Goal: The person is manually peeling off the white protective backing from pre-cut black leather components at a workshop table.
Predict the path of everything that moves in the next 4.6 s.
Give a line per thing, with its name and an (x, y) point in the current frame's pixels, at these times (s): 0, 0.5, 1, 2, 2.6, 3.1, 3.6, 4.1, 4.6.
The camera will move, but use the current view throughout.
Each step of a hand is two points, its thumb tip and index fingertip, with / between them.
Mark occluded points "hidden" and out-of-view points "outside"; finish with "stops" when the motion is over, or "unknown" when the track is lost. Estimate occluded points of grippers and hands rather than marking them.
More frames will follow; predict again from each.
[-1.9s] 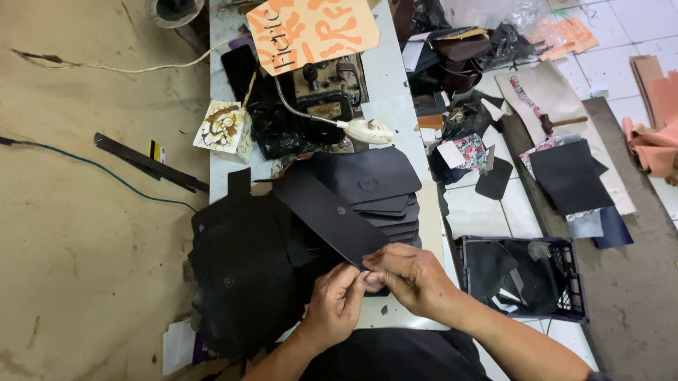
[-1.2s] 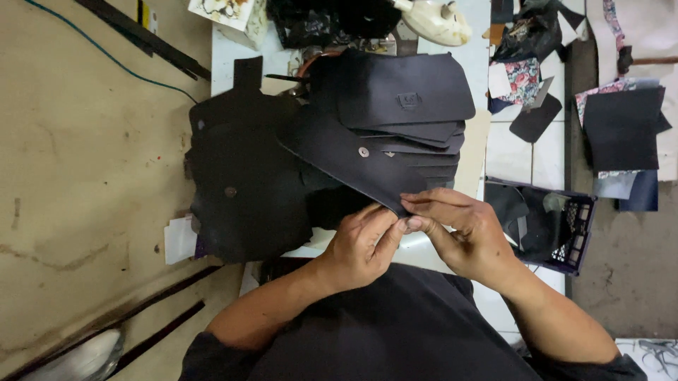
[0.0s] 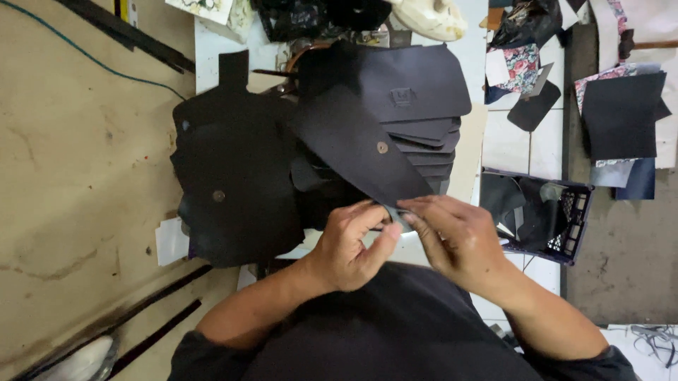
black leather flap with snap: (366, 159) (402, 217) (341, 182) (338, 182) (339, 162) (338, 148) (389, 134) (358, 137) (359, 151)
green and grey backing board: hidden hidden hidden hidden hidden hidden (374, 199) (364, 221) (362, 229)
left hand: (396, 227)/(391, 235) (421, 295)/(377, 303) (402, 228)/(385, 252) (400, 243)/(371, 251) (400, 268)/(371, 272) (390, 221)/(359, 240) (352, 211)/(329, 233) (332, 172)/(338, 155) (336, 184)/(341, 171)
right hand: (407, 219)/(405, 213) (557, 97)/(536, 119) (411, 215)/(400, 214) (403, 222)/(381, 208) (403, 220)/(383, 196) (389, 202)/(388, 178) (449, 156)/(438, 140) (399, 205)/(379, 170) (375, 214)/(356, 175)

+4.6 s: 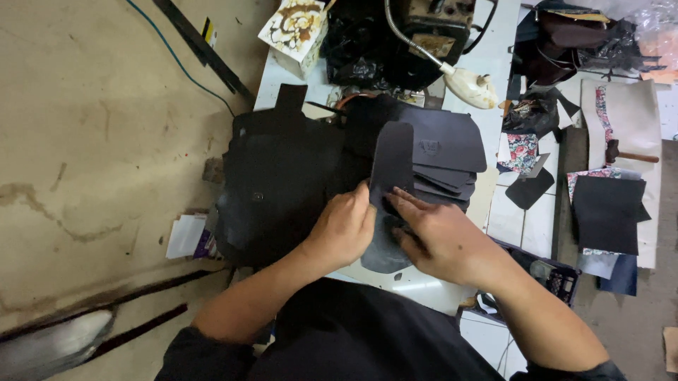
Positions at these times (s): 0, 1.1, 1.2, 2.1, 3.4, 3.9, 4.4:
black leather flap with snap: (394, 180) (396, 186) (395, 182) (391, 184) (439, 244) (426, 234) (435, 217)
green and grey backing board: (381, 250) (384, 266) (385, 265) (389, 259) (368, 239) (372, 243) (378, 224)
left hand: (367, 205)/(371, 196) (378, 209)/(384, 200) (375, 210)/(383, 201) (372, 197)/(376, 170) (343, 197)/(358, 191) (372, 196)/(374, 186) (373, 220)/(367, 197)
right hand: (401, 234)/(389, 199) (393, 215)/(392, 201) (391, 214)/(390, 206) (394, 210)/(395, 206) (457, 187)/(451, 209) (432, 219)/(429, 225) (454, 206)/(447, 221)

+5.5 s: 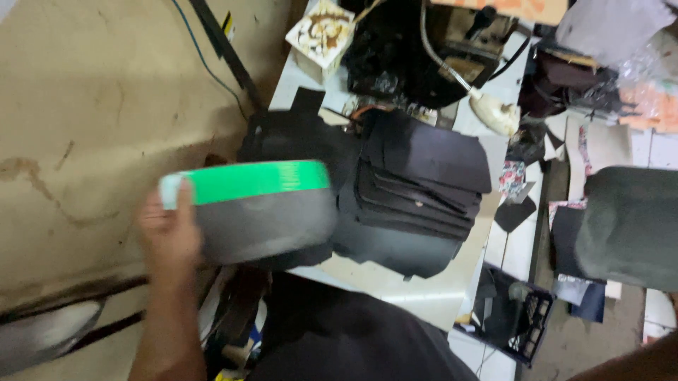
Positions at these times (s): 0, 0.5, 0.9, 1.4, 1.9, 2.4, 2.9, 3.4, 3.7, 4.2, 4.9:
black leather flap with snap: hidden (370, 133) (288, 189) stops
green and grey backing board: (254, 210) (38, 227) (275, 222) (665, 223) hidden hidden hidden hidden hidden hidden hidden
black embossed leather flap: (434, 155) (434, 155) (434, 155) (434, 155) (434, 155) (434, 155) (441, 151) (429, 150) (464, 205) (393, 209) (399, 208)
left hand: (183, 185)/(191, 196) outside (148, 239)/(133, 251) (341, 170)/(333, 142) (323, 173)/(314, 153) (319, 176)/(308, 157) (386, 195)/(382, 169) (409, 199)/(397, 164) (409, 220)/(408, 163) (364, 193)/(369, 178) (381, 209)/(386, 188)

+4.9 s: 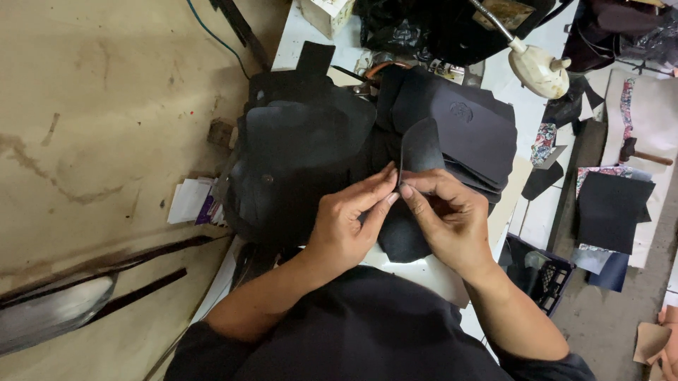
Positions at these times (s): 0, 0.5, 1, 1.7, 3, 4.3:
black embossed leather flap: (416, 190) (417, 192) (419, 189) (423, 194) (417, 209) (419, 211)
left hand: (396, 195)/(402, 171) (396, 201)/(405, 177) (393, 200)/(393, 185) (385, 202)/(387, 198) (392, 204)/(392, 197) (391, 207)/(395, 211)
right hand: (400, 189)/(400, 183) (399, 192)/(398, 188) (398, 193)/(395, 188) (395, 199)/(393, 197) (402, 201)/(402, 202) (398, 216)/(406, 223)

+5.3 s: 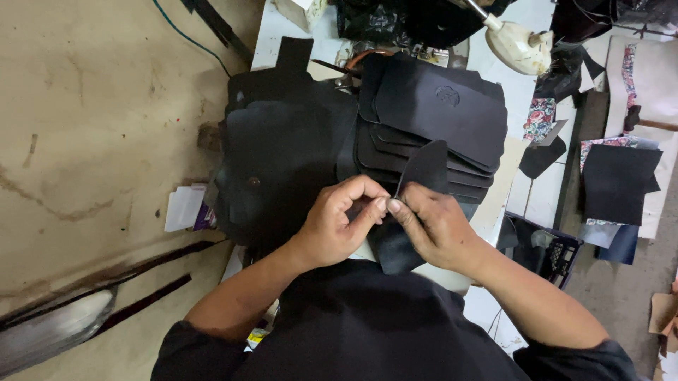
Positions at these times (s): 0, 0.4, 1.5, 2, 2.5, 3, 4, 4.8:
black embossed leather flap: (411, 203) (410, 208) (406, 210) (416, 212) (408, 213) (404, 210) (405, 231) (410, 242)
green and grey backing board: hidden hidden hidden (378, 221) (368, 244) (371, 245) (371, 232) (377, 234)
left hand: (384, 202)/(388, 204) (399, 210)/(383, 222) (384, 207)/(372, 222) (374, 205)/(367, 221) (368, 209)/(384, 179) (380, 204)/(390, 201) (386, 190)/(392, 184) (383, 206)/(394, 195)
right hand: (393, 206)/(402, 219) (394, 208)/(400, 229) (405, 214)/(413, 227) (420, 213)/(435, 229) (393, 230)/(399, 233) (378, 235)/(396, 205) (397, 206)/(398, 213) (412, 224)/(418, 214)

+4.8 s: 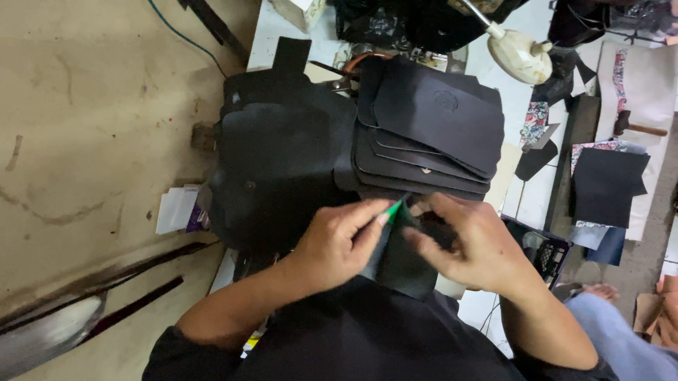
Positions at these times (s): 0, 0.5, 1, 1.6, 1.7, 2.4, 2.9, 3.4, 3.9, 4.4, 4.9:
black embossed leather flap: (409, 252) (411, 249) (427, 241) (440, 260) (457, 250) (444, 209) (421, 184) (431, 216) (447, 238) (417, 225) (415, 219)
green and grey backing board: (376, 243) (363, 235) (367, 229) (389, 261) (377, 239) (369, 211) (382, 208) (377, 253) (357, 240) (358, 257) (359, 274)
left hand: (383, 215)/(394, 205) (365, 205)/(372, 211) (344, 202)/(355, 207) (408, 268)/(401, 224) (372, 241)/(374, 228) (378, 215)/(363, 161) (395, 207)/(389, 191) (416, 235)/(393, 242) (353, 224)/(350, 217) (387, 215)/(388, 201) (401, 227)/(401, 231)
right hand: (411, 234)/(417, 223) (424, 222)/(427, 244) (455, 218)/(429, 207) (460, 266)/(452, 245) (481, 250)/(472, 254) (451, 255)/(422, 236) (457, 232)/(469, 168) (433, 232)/(445, 232) (470, 227)/(450, 219) (413, 271)/(414, 205) (417, 223)/(429, 242)

